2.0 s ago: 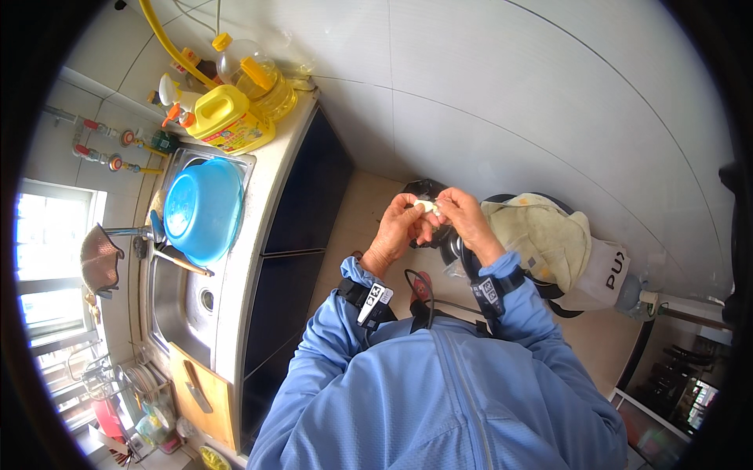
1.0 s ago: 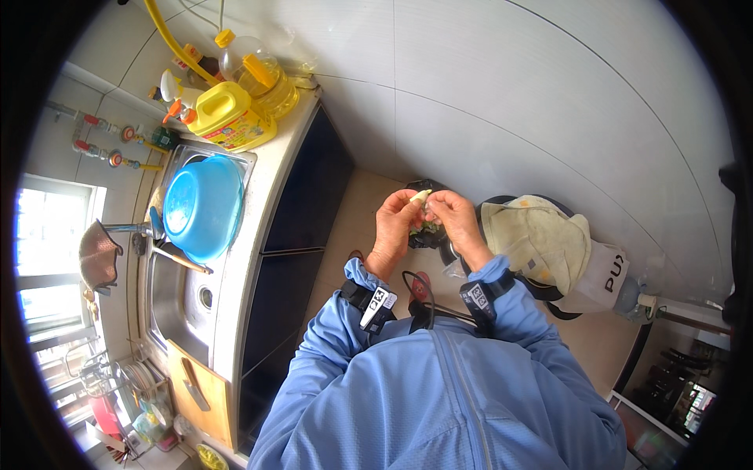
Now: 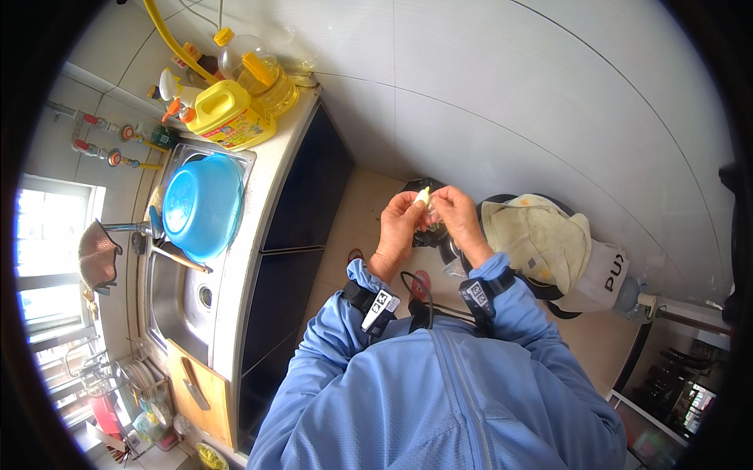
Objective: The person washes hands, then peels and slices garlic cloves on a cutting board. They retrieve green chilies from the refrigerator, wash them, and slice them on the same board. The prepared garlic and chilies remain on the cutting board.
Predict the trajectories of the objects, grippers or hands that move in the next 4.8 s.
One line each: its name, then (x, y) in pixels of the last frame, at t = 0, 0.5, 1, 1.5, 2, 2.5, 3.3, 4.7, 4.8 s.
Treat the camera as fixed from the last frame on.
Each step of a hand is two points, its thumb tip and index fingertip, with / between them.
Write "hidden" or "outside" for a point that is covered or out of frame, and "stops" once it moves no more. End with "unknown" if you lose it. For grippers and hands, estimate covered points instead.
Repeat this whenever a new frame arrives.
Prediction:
garlic clove: (422, 196) (399, 201) (347, 231) (334, 236) (292, 263) (245, 309) (193, 322) (162, 263) (166, 266)
left hand: (421, 200)/(423, 199) (394, 205)/(399, 205) (345, 233)/(348, 233) (330, 239)/(333, 238) (293, 264)/(295, 256) (247, 310)/(249, 303) (195, 320)/(193, 316) (160, 263)/(161, 261) (165, 265)/(164, 263)
right hand: (434, 199)/(432, 201) (447, 190)/(446, 196) (434, 207)/(436, 207) (430, 207)/(428, 201) (411, 188)/(409, 186) (443, 169)/(444, 170) (352, 164)/(345, 164) (172, 214)/(175, 213) (167, 229)/(168, 227)

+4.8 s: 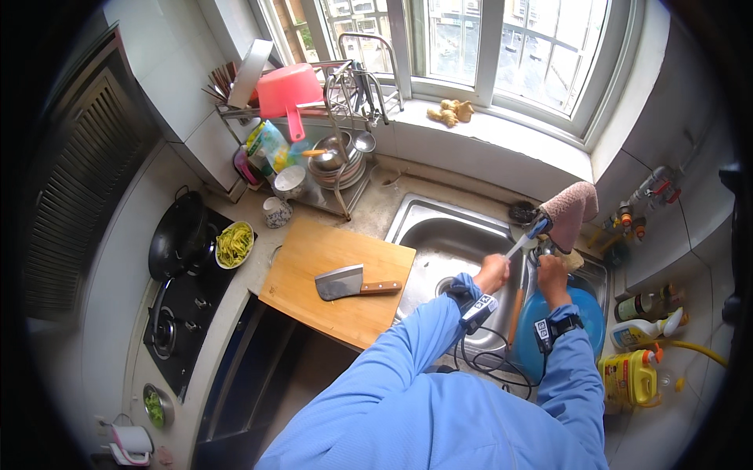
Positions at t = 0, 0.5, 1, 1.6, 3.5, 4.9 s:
garlic clove: (504, 261) (497, 259) (488, 270) (420, 271) (334, 281) hidden
cleaver with wooden handle: (351, 284) (351, 284) (351, 284) (351, 284) (331, 284) (335, 285)
faucet lever handle: (546, 254) (554, 268) (552, 263) (539, 258) (515, 271) (515, 271)
left hand: (504, 258)/(508, 260) (498, 256)/(499, 258) (492, 274)/(493, 275) (423, 279)/(423, 275) (335, 279)/(336, 292) (342, 280)/(350, 285)
right hand: (542, 265)/(543, 266) (497, 256)/(496, 257) (554, 269)/(554, 268) (529, 270)/(530, 269) (341, 306)/(349, 304) (351, 309)/(353, 305)

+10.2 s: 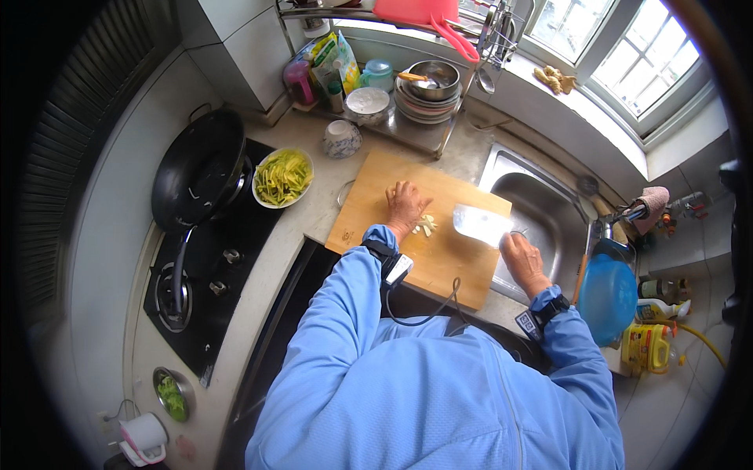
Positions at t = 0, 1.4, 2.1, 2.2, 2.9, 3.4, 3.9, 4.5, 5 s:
cleaver with wooden handle: (484, 226) (428, 201) hidden hidden hidden hidden hidden hidden hidden
left hand: (431, 201)/(421, 195) (312, 415)/(314, 413) outside outside outside outside outside outside outside
right hand: (505, 250)/(507, 238) (422, 190)/(415, 182) (272, 361)/(266, 360) (253, 390)/(250, 388) outside outside outside unknown

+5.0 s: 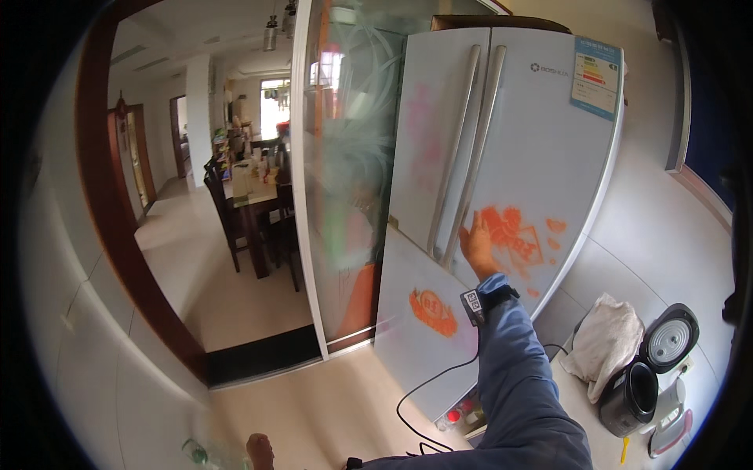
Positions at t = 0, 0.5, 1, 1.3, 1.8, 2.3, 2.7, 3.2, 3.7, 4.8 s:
right refrigerator door: (539, 170) (544, 167) (527, 164) (509, 172) (623, 254) (600, 259) stops
small plastic bag of green vegetables: hidden hidden hidden hidden (547, 197) (547, 197) (547, 197) (547, 197) (563, 205) (531, 158)
left hand: (262, 438)/(265, 439) (270, 374)/(272, 375) (292, 327)/(293, 331) (304, 318)/(303, 324) (346, 318)/(344, 321) (343, 313)/(340, 318) (324, 309)/(322, 314) (322, 289)/(319, 294) (325, 284)/(324, 287) (332, 282)/(334, 280)
right hand: (463, 229)/(477, 212) (467, 208)/(470, 211) (468, 225)/(466, 224) (494, 281)/(500, 274) (616, 389)/(620, 378) (605, 420)/(622, 413) (481, 278)/(488, 268) (542, 219)/(562, 209) (563, 226)/(573, 219) (531, 170)/(533, 163)

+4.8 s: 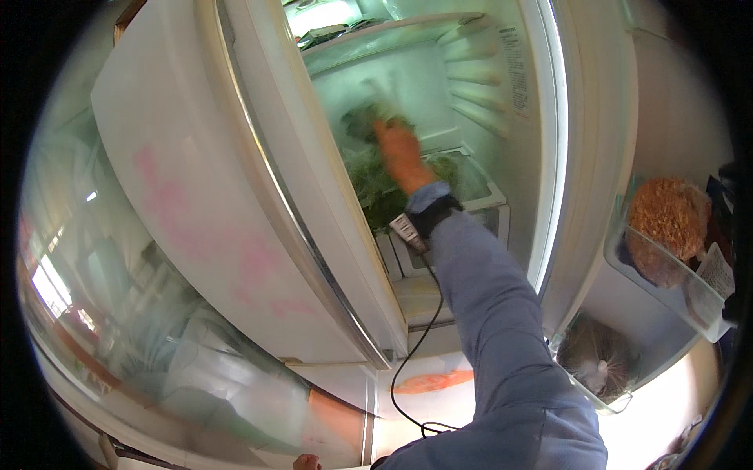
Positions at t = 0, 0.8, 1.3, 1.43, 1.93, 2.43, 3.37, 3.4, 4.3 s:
small plastic bag of green vegetables: (371, 122) (375, 158) (375, 158) (375, 158) (363, 143) (433, 147) (438, 144) stops
plastic bag of chilies: hidden hidden hidden hidden hidden hidden (337, 197) (337, 197) (346, 172)
left hand: (317, 460)/(315, 455) (318, 456)/(319, 460) (319, 459)/(321, 461) (319, 459)/(321, 459) (315, 469)/outside (318, 465)/(321, 469) (315, 468)/(318, 469) (316, 469)/(318, 469) outside
right hand: (384, 138)/(379, 126) (432, 176)/(442, 162) (438, 180)/(444, 160) (408, 174)/(411, 141) (376, 147)/(373, 134) (420, 162)/(425, 143) (336, 192)/(328, 181) (328, 192)/(320, 180) (360, 161)/(357, 161)

